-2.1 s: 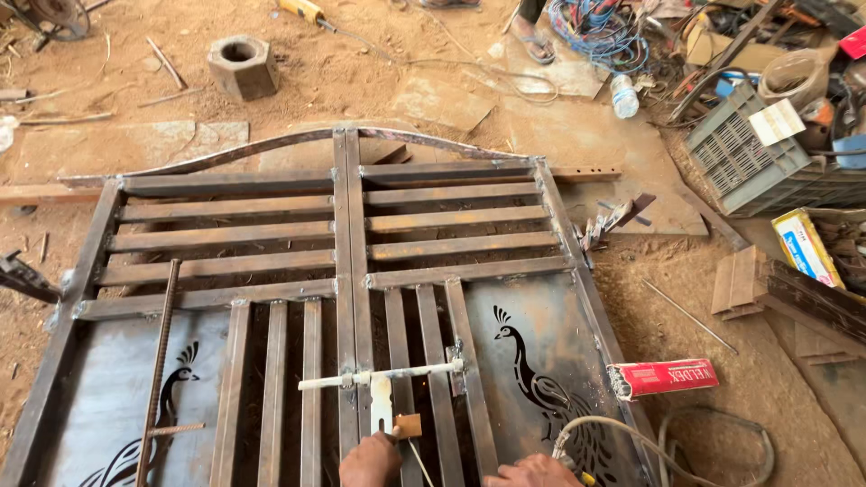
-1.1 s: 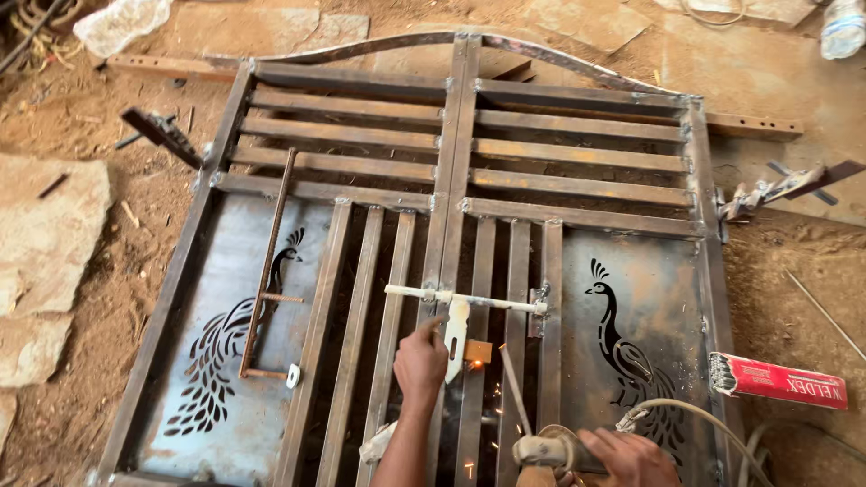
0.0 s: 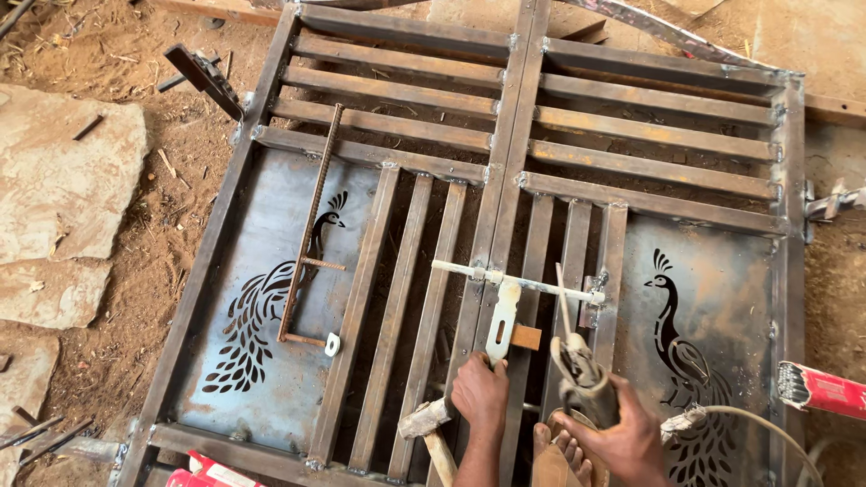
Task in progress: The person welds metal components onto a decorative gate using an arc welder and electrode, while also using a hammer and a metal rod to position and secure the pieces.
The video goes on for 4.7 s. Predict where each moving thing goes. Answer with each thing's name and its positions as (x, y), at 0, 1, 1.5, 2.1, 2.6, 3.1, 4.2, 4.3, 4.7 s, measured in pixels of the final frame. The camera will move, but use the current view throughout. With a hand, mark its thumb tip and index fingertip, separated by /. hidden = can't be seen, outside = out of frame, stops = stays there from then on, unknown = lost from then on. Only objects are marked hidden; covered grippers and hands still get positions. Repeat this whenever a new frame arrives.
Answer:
welding electrode holder with electrode: (585, 383) (572, 349) (615, 358) (629, 387) (636, 390) (651, 405) (629, 397) stops
small white metal tab with hole: (332, 345) (332, 345) (332, 345) (332, 345) (389, 297) (532, 282) (596, 271) stops
left hand: (502, 361)/(486, 364) (493, 367)/(472, 372) (514, 353)/(506, 356) (497, 342)/(496, 339) (370, 315)/(361, 319) (491, 332)/(488, 334) (546, 321)/(529, 326) (546, 320)/(528, 327) (543, 319)/(520, 334)
right hand: (559, 418)/(596, 374) (543, 385)/(575, 340) (580, 388)/(617, 355) (591, 423)/(624, 391) (594, 420)/(628, 392) (613, 438)/(648, 403) (602, 425)/(634, 393) (602, 422)/(640, 390) (604, 424)/(642, 393)

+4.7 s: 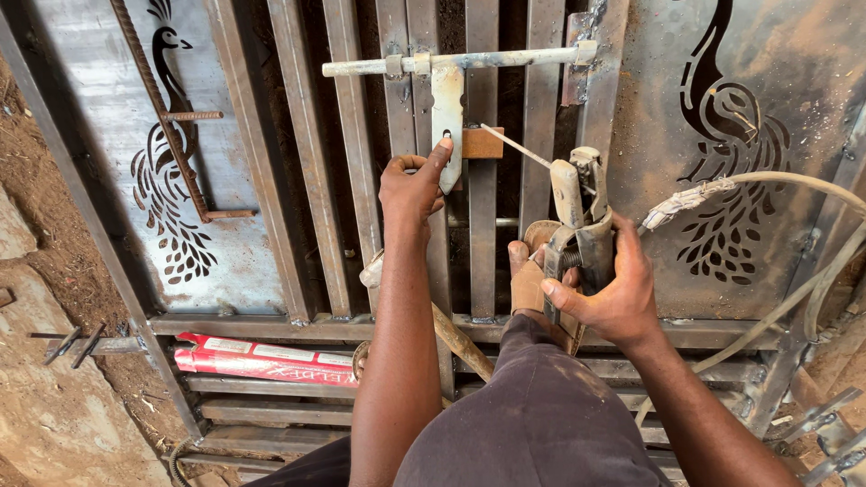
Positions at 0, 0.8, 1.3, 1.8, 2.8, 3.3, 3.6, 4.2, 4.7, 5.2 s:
welding electrode holder with electrode: (582, 225) (574, 225) (571, 225) (572, 226) (573, 217) (573, 205) (578, 204) (590, 201) (604, 191) (601, 188)
small white metal tab with hole: (447, 138) (443, 143) (445, 147) (444, 146) (444, 145) (442, 146) (436, 146) (423, 146) (410, 146) (410, 146)
left hand: (450, 144)/(432, 169) (443, 150)/(438, 158) (443, 163)/(441, 161) (442, 162)/(440, 160) (441, 158)/(439, 156) (439, 159)/(437, 156) (438, 163)/(435, 159) (444, 158)/(441, 174) (427, 182)/(411, 178) (439, 179)/(425, 187)
right hand: (547, 285)/(597, 208) (542, 284)/(585, 209) (542, 283)/(584, 211) (543, 283)/(585, 209) (545, 274)/(571, 218) (558, 254)/(565, 204) (561, 252)/(565, 199) (564, 247)/(579, 197) (571, 248)/(596, 197) (564, 251)/(594, 191)

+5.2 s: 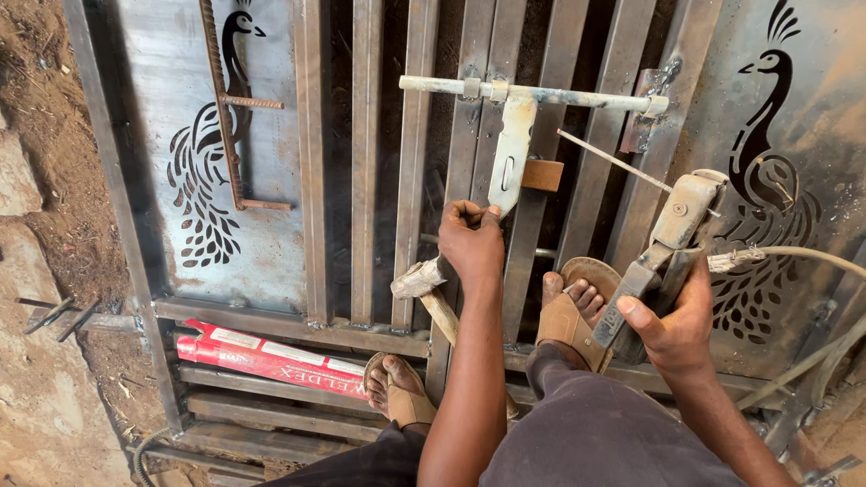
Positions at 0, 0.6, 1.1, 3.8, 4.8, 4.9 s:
welding electrode holder with electrode: (671, 248) (680, 249) (676, 280) (607, 295) (574, 246) (576, 243)
white sliding bolt latch with slotted hasp: (517, 127) (518, 127) (532, 106) (509, 86) stops
left hand: (497, 207)/(482, 212) (495, 205)/(480, 215) (519, 106)/(512, 106) (79, 82)/(59, 56) unknown
right hand: (625, 301)/(659, 249) (628, 303)/(669, 246) (621, 334)/(676, 268) (596, 327)/(610, 286) (541, 276)/(555, 250) (541, 275)/(556, 250)

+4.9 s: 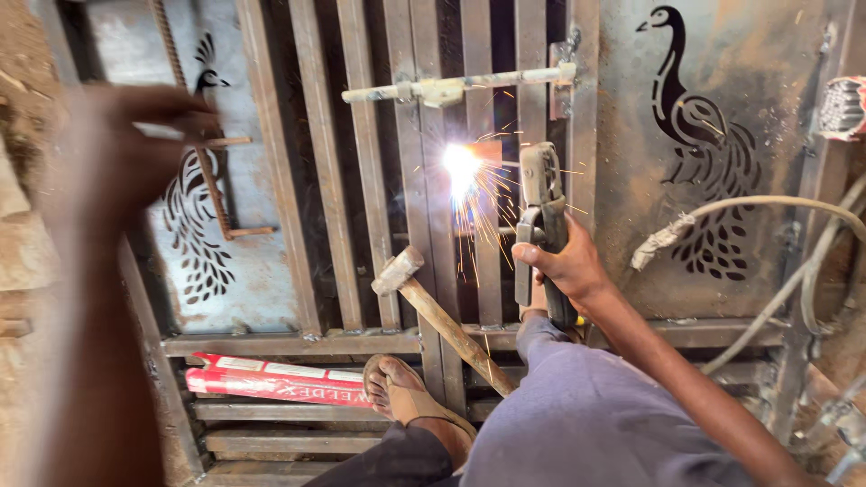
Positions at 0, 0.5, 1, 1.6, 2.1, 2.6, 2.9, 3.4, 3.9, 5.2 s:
left hand: (216, 134)/(217, 110) (438, 187)/(432, 162) (431, 143)/(418, 82) (448, 132)/(433, 70) (447, 132)/(429, 75) (451, 145)/(427, 80) (446, 141)/(426, 76) (444, 153)/(420, 76) (451, 140)/(422, 72) (440, 126)/(415, 69)
right hand: (517, 251)/(529, 229) (514, 255)/(529, 230) (518, 257)/(533, 233) (515, 258)/(531, 231) (528, 240)/(542, 218) (511, 237)/(524, 214) (510, 238)/(524, 215) (506, 241)/(521, 220) (507, 241)/(519, 217) (517, 253)/(538, 219)

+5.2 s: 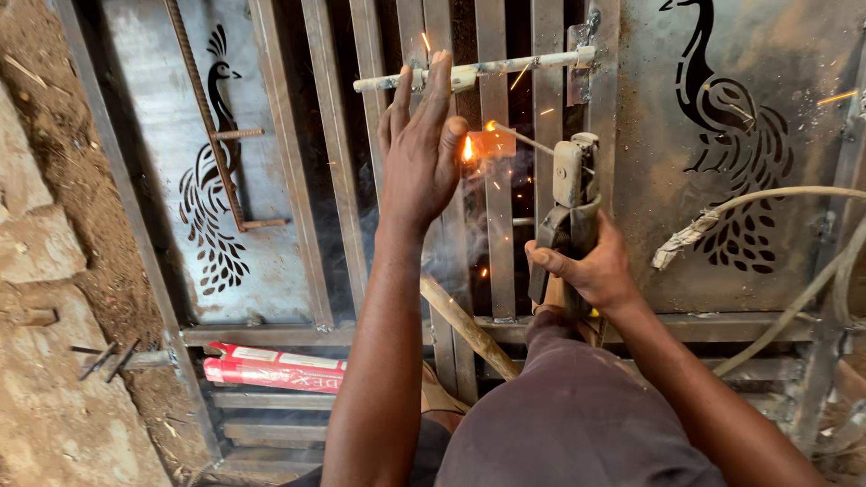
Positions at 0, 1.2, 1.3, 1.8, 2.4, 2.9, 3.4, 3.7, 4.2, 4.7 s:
welding electrode holder with electrode: (571, 210) (473, 252) (462, 250) (434, 223) (464, 189) (475, 183) (484, 164) (472, 173) (478, 165) (473, 180)
white sliding bolt latch with slotted hasp: (463, 77) (499, 58) (473, 54) (486, 38) stops
left hand: (462, 121)/(440, 59) (451, 30)/(443, 37) (411, 31)/(405, 36) (478, 272)/(485, 266) (486, 234)/(513, 229) (498, 234)/(521, 231) (478, 223)/(497, 225) (501, 217)/(526, 214) (489, 217)/(505, 218) (503, 229)/(520, 227)
right hand: (532, 256)/(555, 220) (466, 283)/(458, 233) (468, 280)/(468, 230) (436, 256)/(453, 216) (453, 219)/(474, 196) (463, 217)/(481, 193) (473, 189)/(486, 182) (481, 206)/(494, 175) (475, 190)/(488, 173) (462, 215)/(480, 186)

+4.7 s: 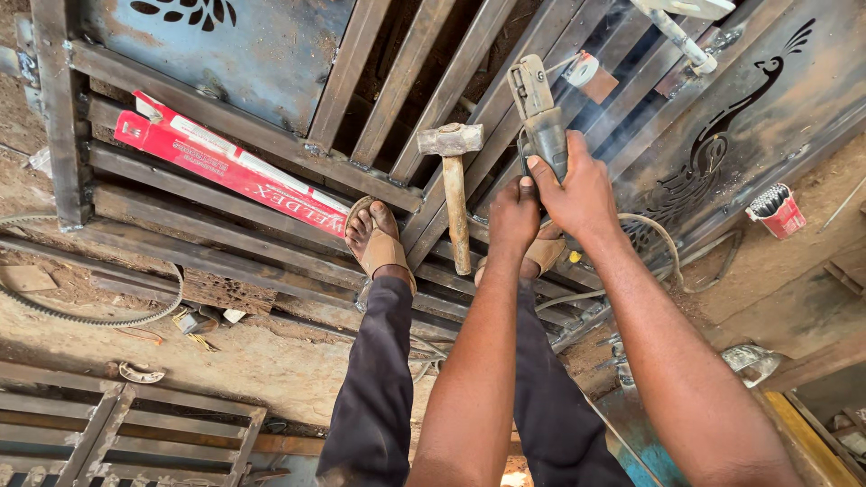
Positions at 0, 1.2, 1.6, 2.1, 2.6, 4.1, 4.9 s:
welding electrode holder with electrode: (543, 122) (542, 123) (545, 128) (546, 128) (543, 132) (546, 134) (538, 140)
left hand: (526, 177)/(529, 179) (529, 180)/(530, 181) (527, 182)/(526, 182) (534, 185)/(529, 179) (525, 187)/(526, 188) stops
right hand: (533, 160)/(560, 143) (535, 164)/(556, 140) (534, 164)/(555, 143) (535, 163)/(556, 140) (532, 170)/(552, 150) (534, 166)/(555, 146) (532, 182)/(551, 153)

